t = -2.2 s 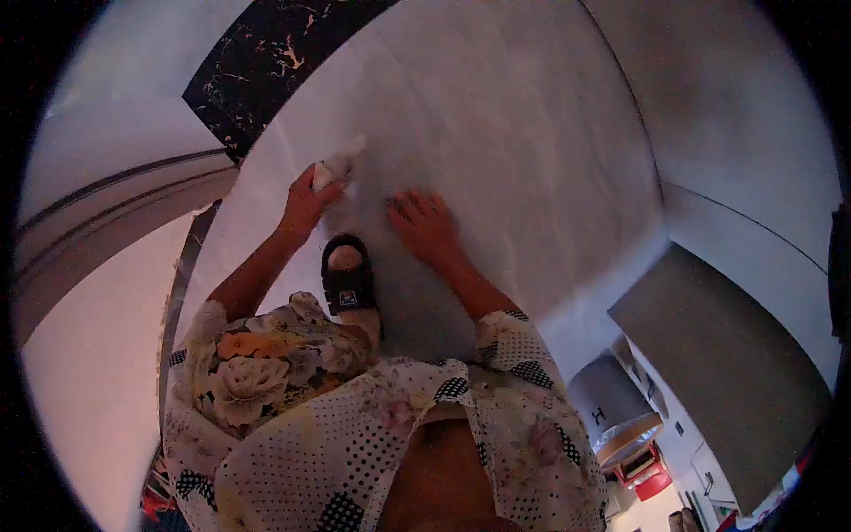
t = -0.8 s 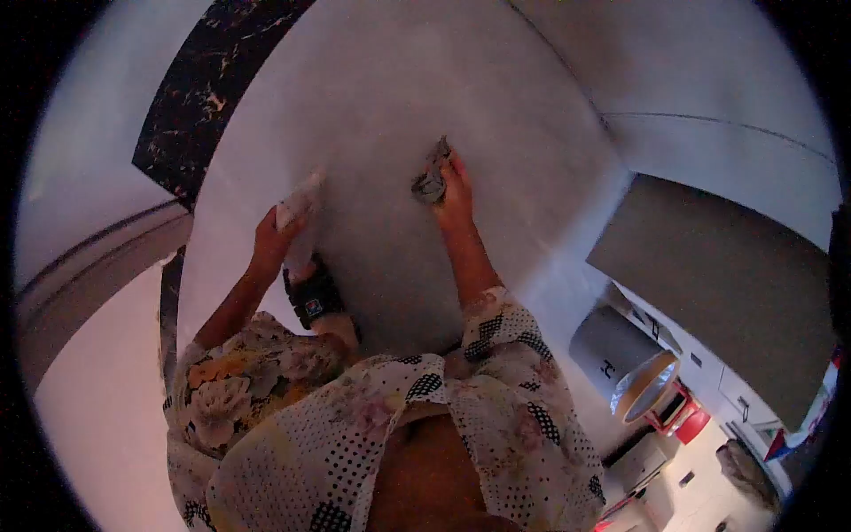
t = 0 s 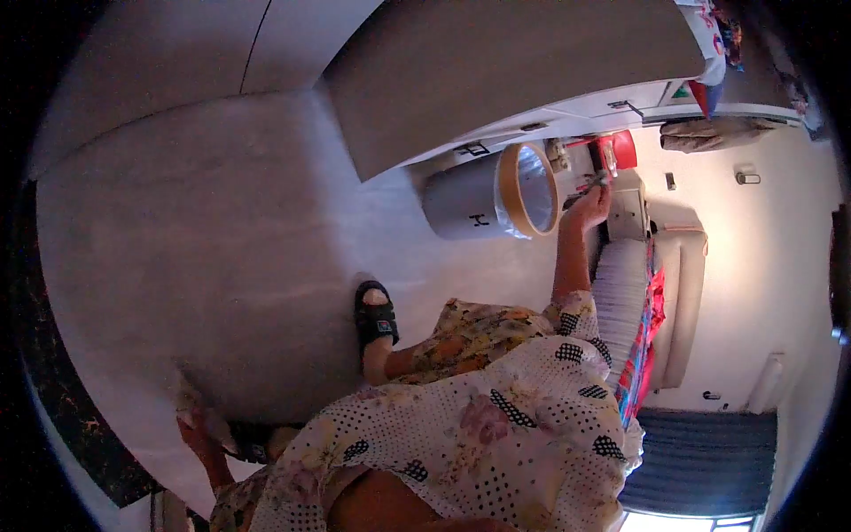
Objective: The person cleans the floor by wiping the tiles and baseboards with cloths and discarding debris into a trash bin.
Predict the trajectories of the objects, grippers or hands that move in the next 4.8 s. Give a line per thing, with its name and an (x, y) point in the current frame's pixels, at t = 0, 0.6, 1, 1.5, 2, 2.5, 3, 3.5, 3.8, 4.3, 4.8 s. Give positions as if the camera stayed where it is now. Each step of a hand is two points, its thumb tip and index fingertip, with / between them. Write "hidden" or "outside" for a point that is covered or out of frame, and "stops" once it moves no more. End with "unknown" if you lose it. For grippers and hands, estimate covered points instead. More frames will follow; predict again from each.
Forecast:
white cloth: (197, 406) (180, 415) (175, 413) (163, 430) (157, 450) (193, 483) (179, 446) (104, 419) (110, 300) (143, 271) (140, 279)
gray cloth: (586, 188) (573, 183) (305, 228) (170, 359) (267, 374) (161, 415) (184, 415) (236, 254) (320, 255) (423, 314) (314, 302)
left hand: (198, 411)/(184, 403) (191, 420)/(183, 409) (183, 419)/(176, 412) (171, 433)/(164, 426) (159, 449)/(153, 443) (197, 483)/(191, 483) (200, 443)/(186, 441) (120, 424)/(110, 422) (115, 335)/(111, 317) (146, 293)/(148, 274) (154, 306)/(160, 287)
right hand: (599, 182)/(603, 175) (573, 184)/(584, 174) (318, 215)/(304, 204) (192, 360)/(176, 356) (281, 376)/(266, 385) (175, 402)/(164, 407) (203, 412)/(194, 422) (244, 242)/(237, 229) (322, 240)/(314, 235) (435, 315)/(432, 304) (320, 318)/(318, 310)

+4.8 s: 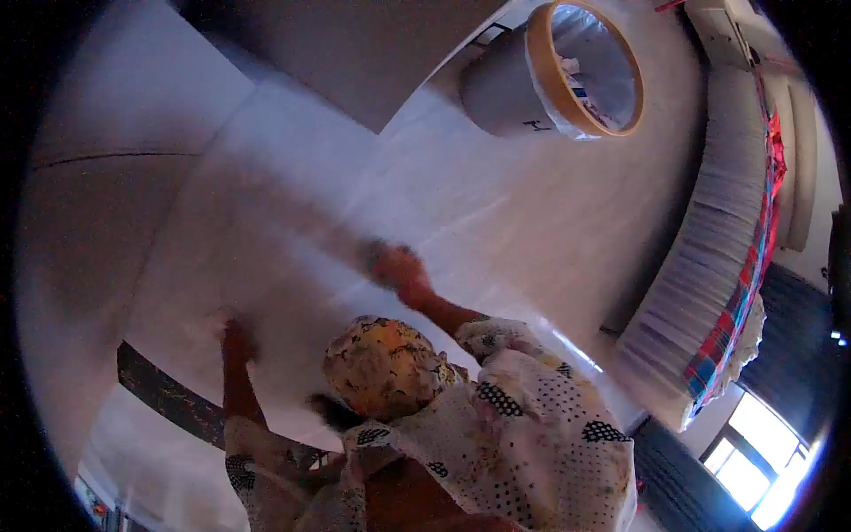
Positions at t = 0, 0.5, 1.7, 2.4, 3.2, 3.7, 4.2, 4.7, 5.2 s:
white cloth: (229, 323) (321, 209) (325, 133) (193, 260) (192, 270) (195, 264) (202, 230) (234, 253) (311, 255)
gray cloth: (378, 258) (424, 173) (440, 420) (553, 291) (296, 372) (250, 336) (224, 379) (197, 376) (491, 368)
left hand: (252, 333)/(248, 315) (308, 222)/(316, 206) (319, 137)/(332, 119) (184, 252)/(193, 224) (184, 268)/(193, 244) (186, 261)/(194, 238) (192, 224)/(200, 202) (230, 231)/(246, 211) (326, 249)/(352, 221)
right hand: (392, 272)/(386, 264) (421, 203)/(419, 191) (442, 421)/(448, 424) (531, 287)/(552, 289) (298, 381)/(294, 371) (250, 351)/(248, 339) (230, 392)/(227, 377) (214, 371)/(206, 361) (480, 363)/(502, 369)

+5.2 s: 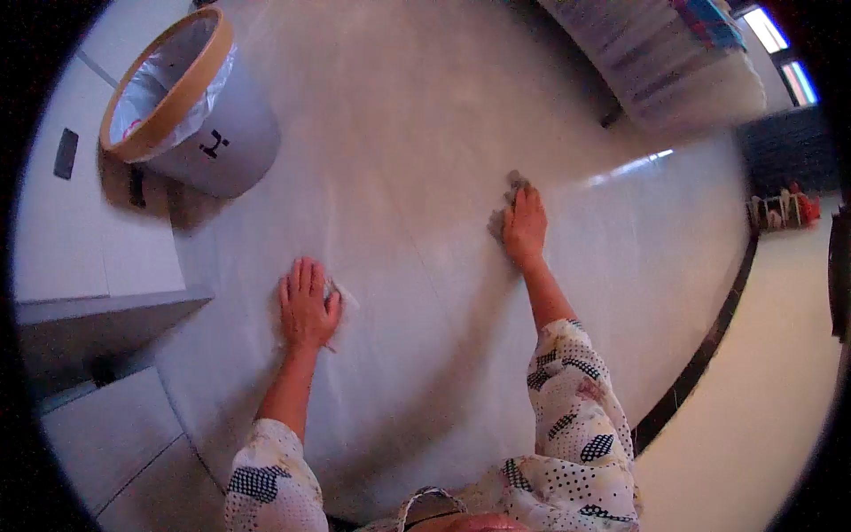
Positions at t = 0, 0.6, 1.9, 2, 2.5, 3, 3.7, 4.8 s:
white cloth: (330, 301) (355, 328) (343, 291) (361, 288) (459, 363) (429, 340) (478, 232) (454, 389)
gray cloth: (515, 194) (411, 72) (454, 370) (459, 374) (490, 388) (538, 382) (507, 414) (509, 427)
left hand: (332, 287)/(317, 257) (351, 317)/(337, 281) (350, 326)/(350, 303) (355, 310)/(353, 286) (451, 376)/(468, 364) (424, 359)/(437, 347) (476, 254)/(481, 240) (432, 398)/(437, 394)
right hand: (506, 202)/(520, 183) (414, 90)/(417, 74) (480, 382)/(465, 372) (485, 386)/(470, 377) (502, 403)/(495, 389) (544, 390)/(545, 378) (514, 436)/(515, 426) (518, 440)/(514, 432)

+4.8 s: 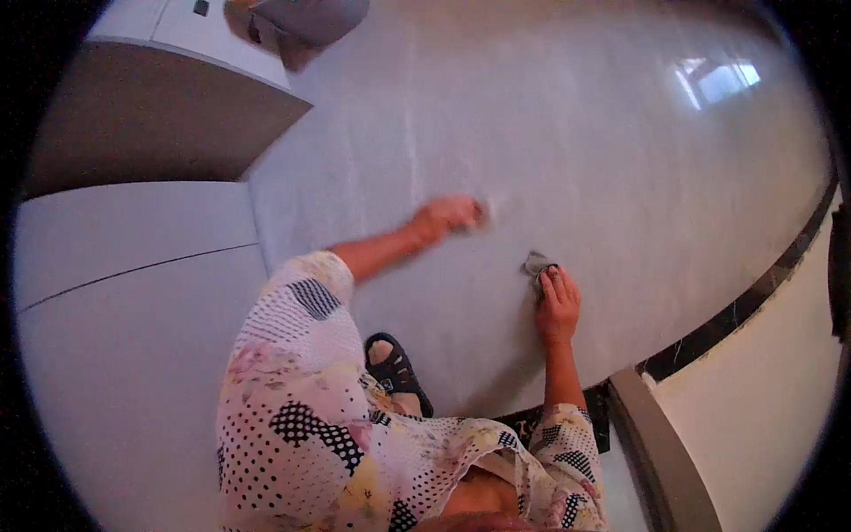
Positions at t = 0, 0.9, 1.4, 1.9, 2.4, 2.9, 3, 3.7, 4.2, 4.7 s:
white cloth: (481, 211) (468, 98) (508, 281) (283, 173) (480, 229) (359, 93) (366, 78) (464, 162) (466, 207) (465, 172)
gray cloth: (539, 267) (538, 279) (545, 276) (547, 273) (548, 259) (549, 261) (552, 262) (543, 265) (548, 259) (556, 257)
left hand: (453, 215)/(462, 215) (460, 125)/(467, 113) (483, 281)/(496, 284) (278, 187)/(282, 174) (453, 212)/(465, 212) (358, 94)/(356, 82) (368, 76)/(358, 61) (459, 159)/(470, 145) (471, 192)/(481, 187) (461, 179)/(469, 156)
right hand: (549, 292)/(545, 276) (549, 299)/(546, 282) (553, 291)/(553, 276) (556, 291)/(554, 274) (557, 281)/(555, 264) (556, 282)/(553, 265) (560, 283)/(556, 265) (552, 288)/(550, 268) (556, 284)/(557, 264) (563, 280)/(563, 260)

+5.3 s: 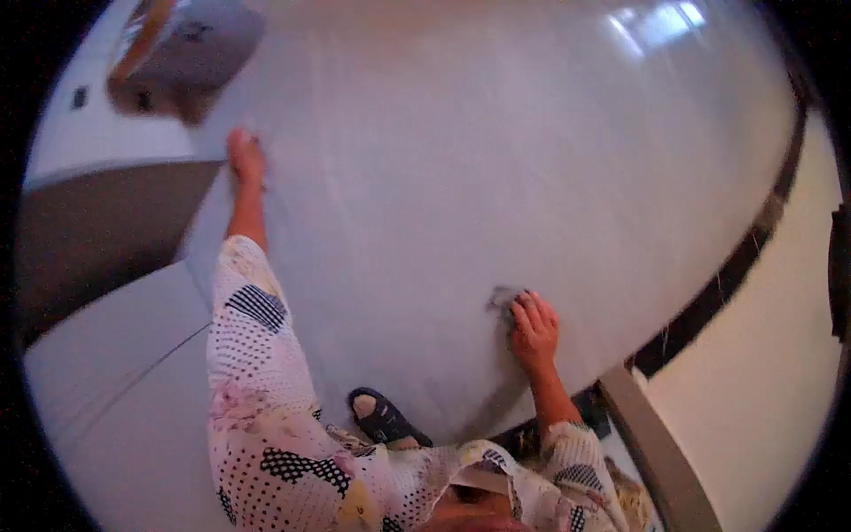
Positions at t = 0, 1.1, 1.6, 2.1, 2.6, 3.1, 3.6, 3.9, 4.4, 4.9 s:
white cloth: (253, 144) (506, 229) (550, 368) (534, 370) (446, 341) (297, 490) (301, 385) (284, 335) (349, 395) (334, 216)
gray cloth: (505, 302) (662, 306) (574, 374) (628, 335) (611, 312) (399, 353) (495, 310) (510, 302) (496, 312) (509, 300)
left hand: (252, 134)/(241, 123) (501, 238)/(514, 221) (534, 370)/(553, 368) (521, 376)/(542, 368) (436, 356)/(447, 333) (297, 493)/(285, 475) (301, 394)/(291, 380) (293, 339)/(284, 328) (356, 407)/(346, 389) (343, 225)/(333, 208)
right hand: (523, 316)/(518, 301) (647, 319)/(655, 307) (572, 378)/(575, 369) (608, 355)/(624, 346) (608, 321)/(611, 303) (419, 352)/(411, 341) (515, 326)/(500, 310) (541, 326)/(527, 311) (520, 334)/(508, 319) (533, 325)/(520, 310)

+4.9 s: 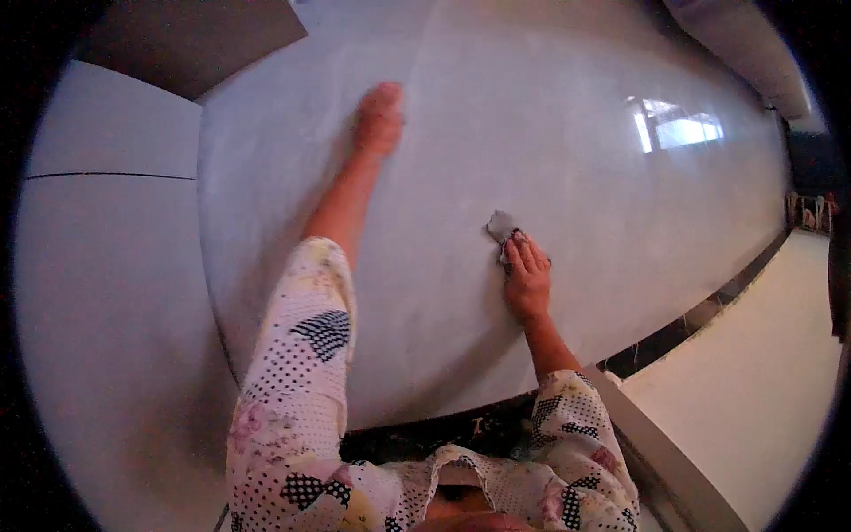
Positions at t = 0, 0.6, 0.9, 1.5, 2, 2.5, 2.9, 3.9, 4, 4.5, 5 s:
white cloth: (388, 101) (449, 370) (375, 323) (296, 276) (295, 272) (294, 266) (284, 228) (369, 337) (355, 319) (306, 194) (358, 140)
gray cloth: (504, 230) (508, 238) (473, 278) (502, 118) (325, 188) (379, 421) (387, 206) (346, 90) (316, 118) (359, 255) (360, 212)
left hand: (391, 111)/(391, 96) (438, 376)/(454, 367) (367, 336)/(372, 320) (301, 293)/(291, 270) (303, 291)/(291, 268) (308, 283)/(295, 260) (292, 244)/(280, 221) (374, 352)/(363, 330) (362, 337)/(353, 315) (309, 214)/(298, 188) (348, 153)/(357, 135)
right hand: (517, 265)/(512, 241) (519, 267)/(516, 246) (486, 303)/(479, 289) (500, 125)/(508, 111) (342, 202)/(324, 199) (395, 428)/(385, 419) (405, 202)/(386, 188) (364, 90)/(359, 82) (340, 119)/(333, 113) (384, 265)/(365, 259) (375, 226)/(358, 211)

